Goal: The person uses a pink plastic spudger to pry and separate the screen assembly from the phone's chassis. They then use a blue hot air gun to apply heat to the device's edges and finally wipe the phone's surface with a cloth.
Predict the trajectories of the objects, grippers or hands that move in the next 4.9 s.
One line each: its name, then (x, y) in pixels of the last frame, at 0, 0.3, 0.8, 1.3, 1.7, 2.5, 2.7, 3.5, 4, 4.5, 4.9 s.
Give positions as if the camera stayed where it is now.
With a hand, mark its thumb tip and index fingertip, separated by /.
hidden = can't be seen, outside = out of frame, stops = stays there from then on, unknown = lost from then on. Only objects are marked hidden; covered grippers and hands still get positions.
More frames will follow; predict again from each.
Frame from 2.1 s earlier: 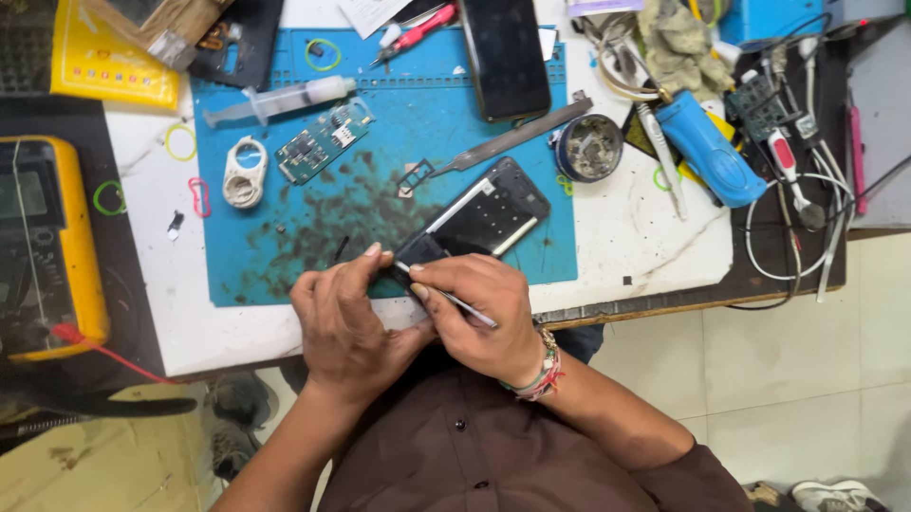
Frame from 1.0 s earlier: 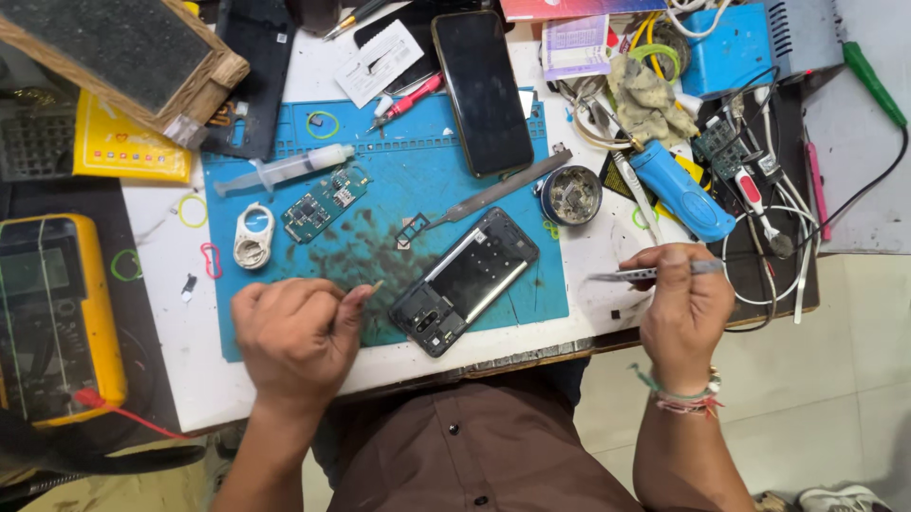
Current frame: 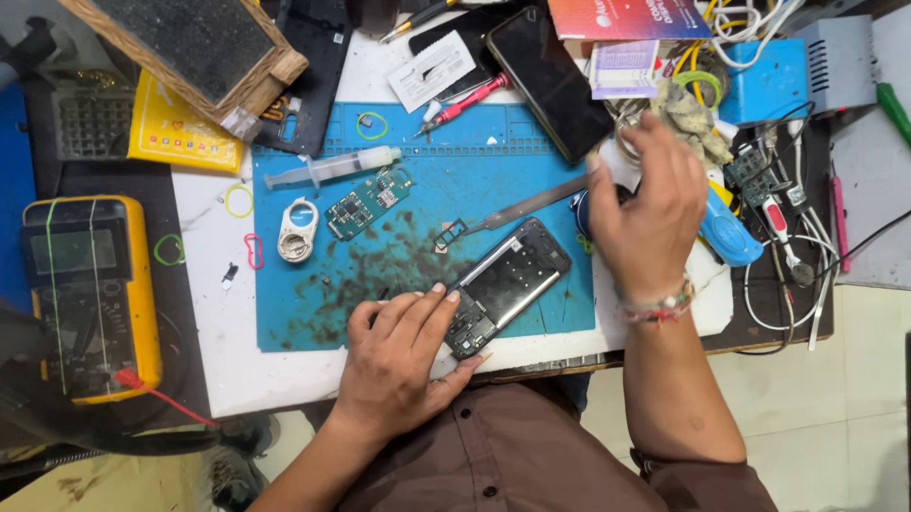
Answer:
opened black phone chassis: (498, 289) (502, 282) (493, 269) stops
pink utility knife: (840, 222) (840, 222) (840, 222) (840, 222) (840, 222) (840, 222) (840, 222) (840, 222) (845, 180) (839, 230) (596, 257)
left hand: (477, 357)/(450, 295) (478, 348)/(449, 300) (489, 366)/(456, 308) (480, 351)/(436, 290) (475, 359)/(438, 289) (479, 355)/(442, 313) (479, 353)/(441, 317) (471, 346)/(441, 316) (471, 346)/(444, 315) (477, 349)/(454, 312) (484, 360)/(462, 306)
right hand: (597, 158)/(627, 135) (508, 308)/(520, 281) (494, 296)/(512, 249) (448, 350)/(437, 290) (497, 421)/(496, 384) (588, 438)/(599, 414) (587, 433)/(598, 410) (589, 389)/(597, 388) (839, 192)/(859, 196) (859, 250)/(848, 230) (544, 253)/(537, 223)

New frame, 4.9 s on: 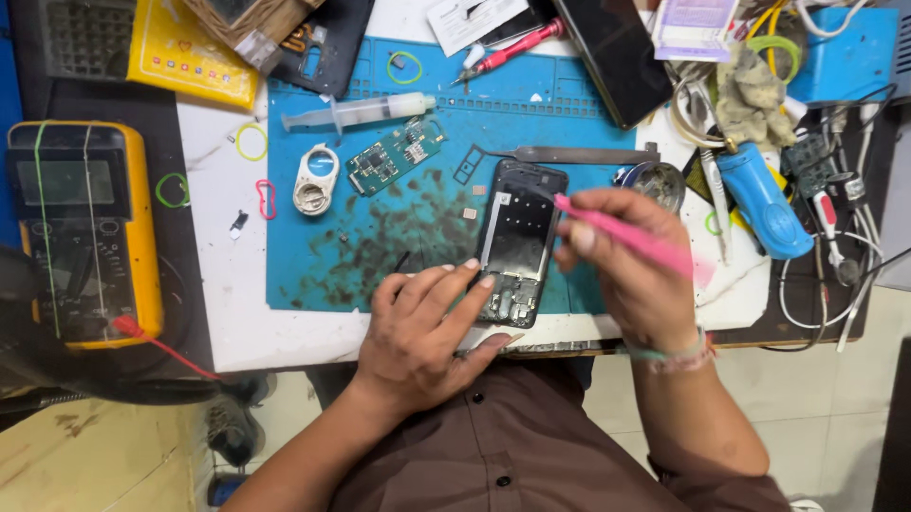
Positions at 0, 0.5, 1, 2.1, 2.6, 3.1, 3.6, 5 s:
pink utility knife: (633, 239) (587, 198) (573, 201) (561, 246) (574, 202) (569, 202) (566, 207) (561, 274)
left hand: (500, 337)/(483, 278) (500, 330)/(487, 279) (497, 324)/(485, 276) stops
right hand: (578, 230)/(572, 196) (520, 182)/(532, 177) (509, 186)/(510, 179) (507, 230)/(501, 217) (516, 184)/(511, 175) (511, 170)/(509, 161) (514, 178)/(511, 167) (505, 249)/(497, 236)

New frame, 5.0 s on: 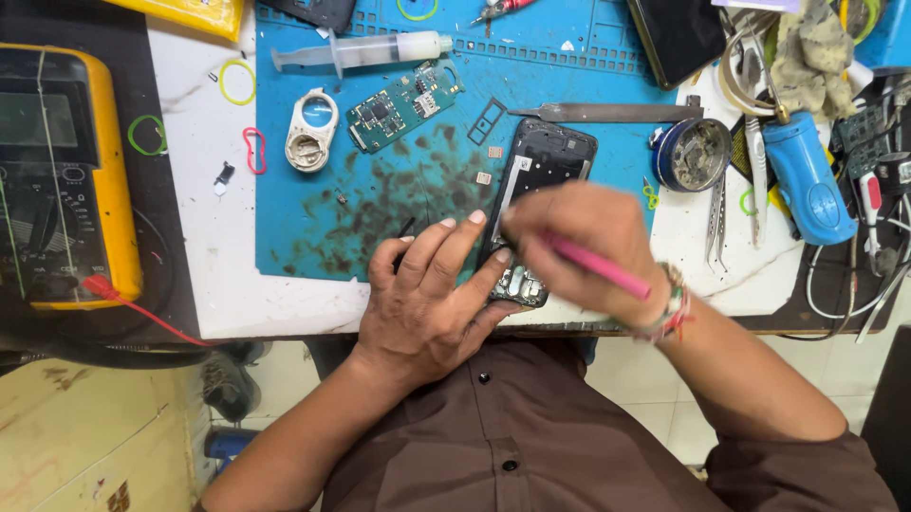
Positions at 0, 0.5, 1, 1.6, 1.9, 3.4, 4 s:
pink utility knife: (591, 263) (619, 192) (614, 206) (603, 223) (622, 179) (588, 252) (583, 282)
left hand: (513, 304)/(502, 253) (515, 303)/(504, 252) (516, 304)/(503, 252) (514, 303)/(501, 252) (516, 305)/(502, 252) (515, 307)/(490, 253) (505, 313)/(491, 200)
right hand: (523, 226)/(516, 211) (539, 158)/(545, 145) (527, 169)/(531, 162) (521, 192)/(524, 187) (512, 121)/(515, 114) (495, 231)/(498, 224) (512, 239)/(517, 229)

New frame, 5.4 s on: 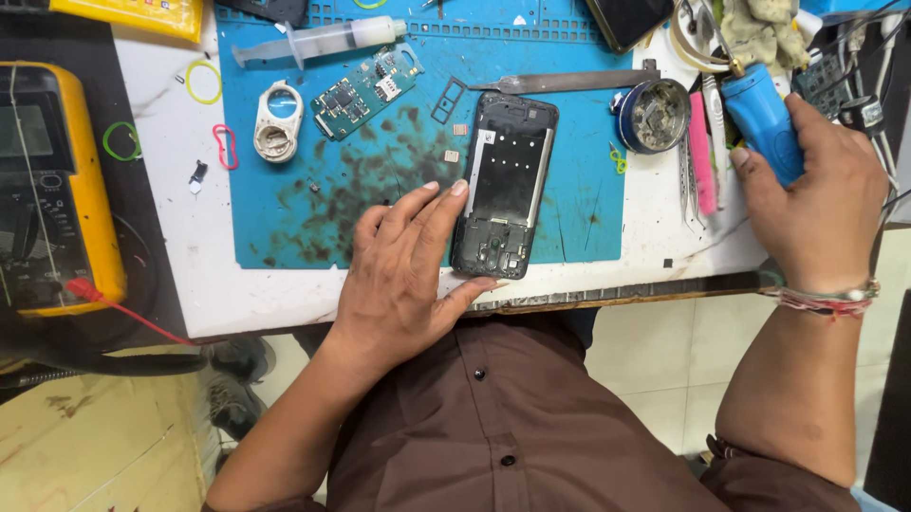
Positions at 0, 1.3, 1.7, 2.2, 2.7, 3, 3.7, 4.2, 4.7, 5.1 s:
opened black phone chassis: (504, 186) (489, 182) (490, 179) (491, 179) (491, 180) (495, 178) (498, 184) (497, 190) (502, 197) (478, 218)
blue rotary tool with metal rod: (763, 125) (590, 271) (589, 271) (584, 279) (588, 282) (593, 292) (613, 310) (630, 313) (646, 313) (631, 299)
left hand: (490, 286)/(456, 187) (484, 281)/(434, 171) (485, 283)/(435, 172) (485, 282)/(437, 172) (486, 282)/(439, 172) (486, 280)/(445, 174) (489, 279)/(451, 182) (487, 283)/(453, 189) (531, 281)/(472, 187) (463, 281)/(446, 196)
right hand: (739, 147)/(791, 93) (592, 296)/(587, 242) (601, 299)/(586, 245) (596, 306)/(580, 255) (601, 313)/(581, 262) (605, 320)/(586, 271) (611, 318)/(596, 274) (611, 309)/(625, 269) (619, 306)/(650, 263) (600, 295)/(637, 257)

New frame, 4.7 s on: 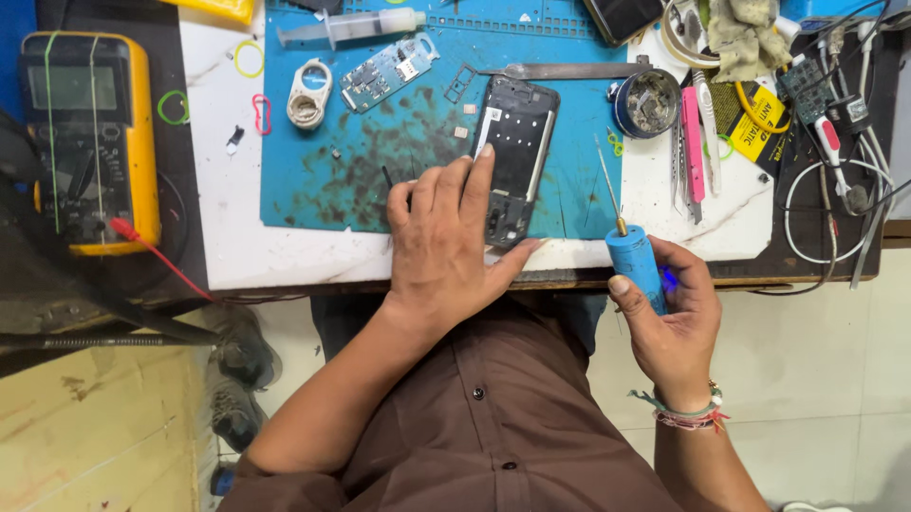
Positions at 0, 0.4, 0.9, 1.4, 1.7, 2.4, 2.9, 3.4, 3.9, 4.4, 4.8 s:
opened black phone chassis: (508, 162) (487, 183) (486, 187) (481, 191) stops
blue rotary tool with metal rod: (638, 274) (621, 266) (619, 263) (619, 260) (621, 258) (628, 253) (633, 250) (641, 246) (644, 242) (639, 246) (633, 250)
left hand: (532, 245)/(482, 149) (469, 240)/(459, 160) (533, 227)/(542, 170) (520, 228)/(543, 167) stops
right hand: (616, 280)/(647, 242) (598, 268)/(633, 231) (598, 266)/(629, 233) (599, 266)/(629, 231) (601, 264)/(630, 229) (608, 264)/(635, 226) (613, 261)/(638, 223) (622, 258)/(644, 218) (626, 256)/(646, 213) (619, 256)/(643, 217) (612, 260)/(639, 222)

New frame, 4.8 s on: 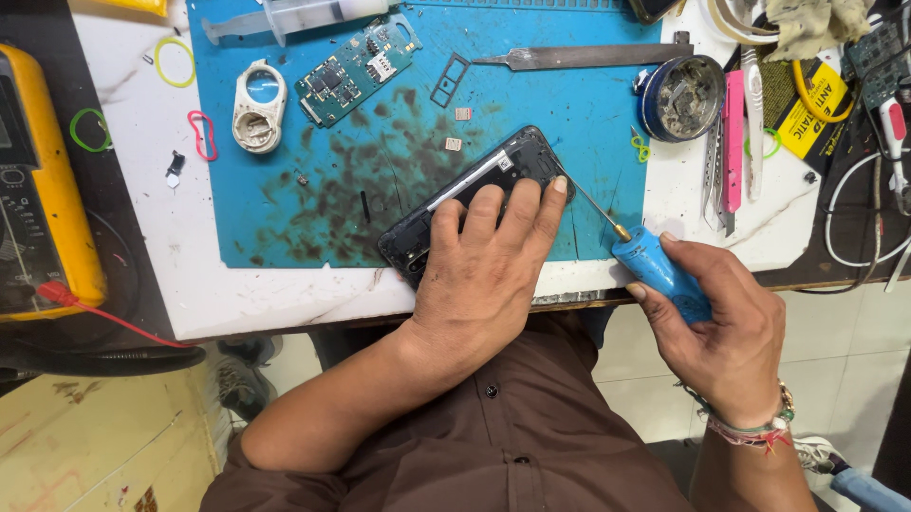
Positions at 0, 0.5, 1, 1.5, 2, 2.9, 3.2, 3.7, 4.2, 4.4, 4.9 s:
blue rotary tool with metal rod: (662, 276) (649, 280) (638, 281) (638, 281) (638, 281) (623, 278) (617, 275) (615, 272) (638, 260) (646, 256) (648, 253)
right hand: (635, 285)/(671, 243) (624, 285)/(661, 246) (611, 285)/(652, 244) (613, 286)/(653, 245) (614, 284)/(652, 245) (599, 281)/(635, 246) (595, 277)/(631, 242) (593, 275)/(630, 238) (619, 271)/(644, 222) (627, 270)/(650, 215) (630, 268)/(648, 216)

